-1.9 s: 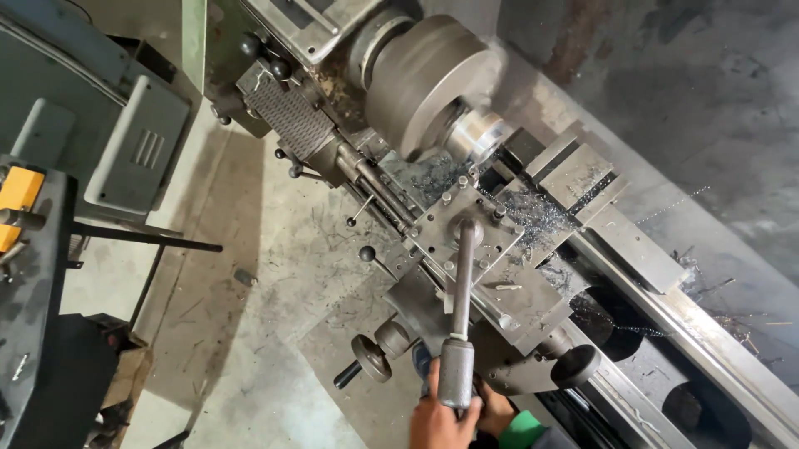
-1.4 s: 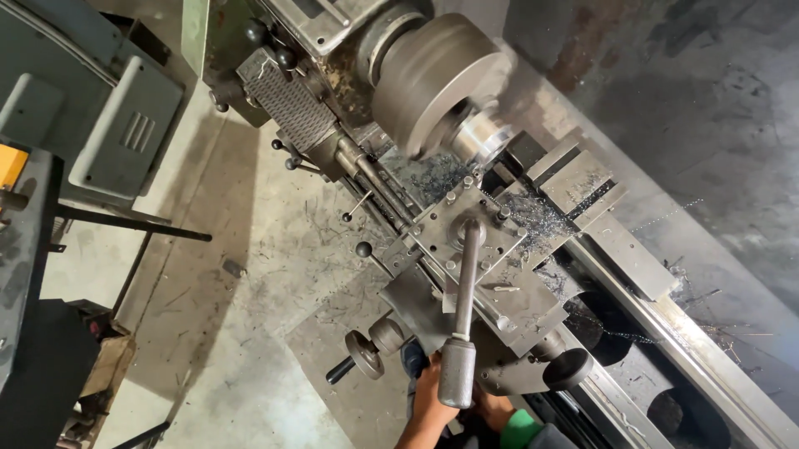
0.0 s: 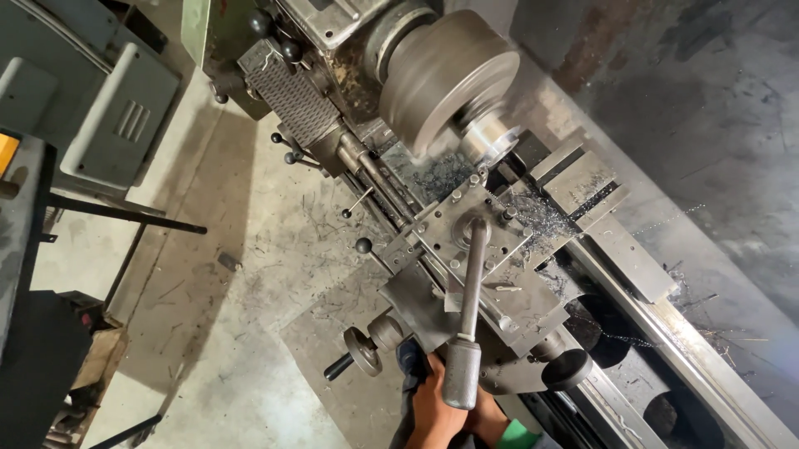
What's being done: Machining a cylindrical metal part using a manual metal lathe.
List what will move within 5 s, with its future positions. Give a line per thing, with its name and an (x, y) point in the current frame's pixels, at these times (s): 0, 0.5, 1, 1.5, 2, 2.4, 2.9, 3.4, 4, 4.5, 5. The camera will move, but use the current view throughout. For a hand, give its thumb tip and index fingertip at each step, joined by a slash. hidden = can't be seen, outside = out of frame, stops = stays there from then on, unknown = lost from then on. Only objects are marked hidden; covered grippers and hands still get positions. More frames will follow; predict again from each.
dark carriage feed handwheel: (454, 402) (450, 400) (444, 391) (443, 390) (439, 389) (439, 392) (440, 388) (447, 388) (455, 388) stops
left hand: (466, 379)/(429, 357) (459, 367)/(455, 364) (447, 352)/(453, 364) (445, 339)/(449, 359) (442, 341)/(444, 357) (440, 347)/(438, 336) (450, 355)/(445, 341) (459, 372)/(441, 344) (381, 372)/(364, 312) (391, 373)/(366, 306) (468, 378)/(436, 353)
right hand: (464, 375)/(445, 378) (471, 374)/(448, 386) (470, 378)/(452, 385) (470, 384)/(451, 391) (471, 383)/(449, 388) (452, 413)/(454, 373) (464, 381)/(452, 377) (466, 373)/(445, 373) (459, 371)/(449, 368) (459, 371)/(444, 375) (468, 370)/(442, 369)

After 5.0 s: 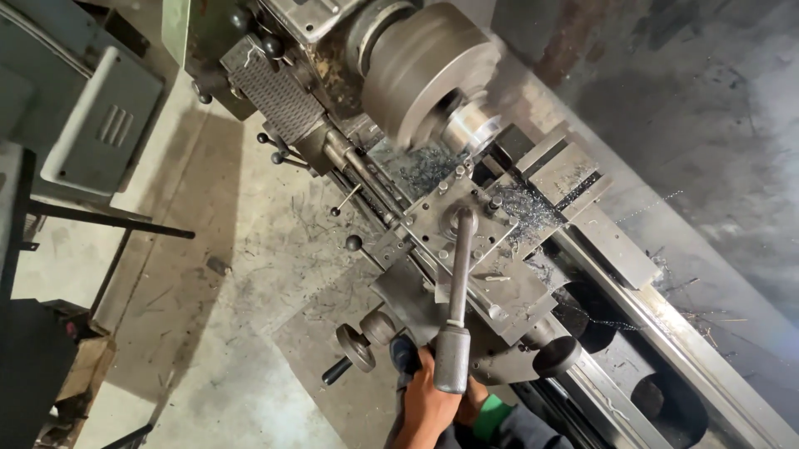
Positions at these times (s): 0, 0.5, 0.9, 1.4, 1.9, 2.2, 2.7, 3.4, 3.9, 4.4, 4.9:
left hand: (460, 374)/(428, 351) (448, 363)/(442, 368) (443, 350)/(442, 365) (427, 341)/(422, 347) (459, 366)/(425, 357) (453, 369)/(441, 362) (438, 357)/(440, 363) (434, 333)/(423, 354) (440, 345)/(434, 343) (461, 382)/(463, 378) (460, 394)/(441, 349)
right hand: (461, 367)/(435, 368) (451, 376)/(440, 384) (440, 368)/(431, 373) (452, 367)/(438, 372) (457, 405)/(444, 412) (481, 390)/(470, 398) unknown

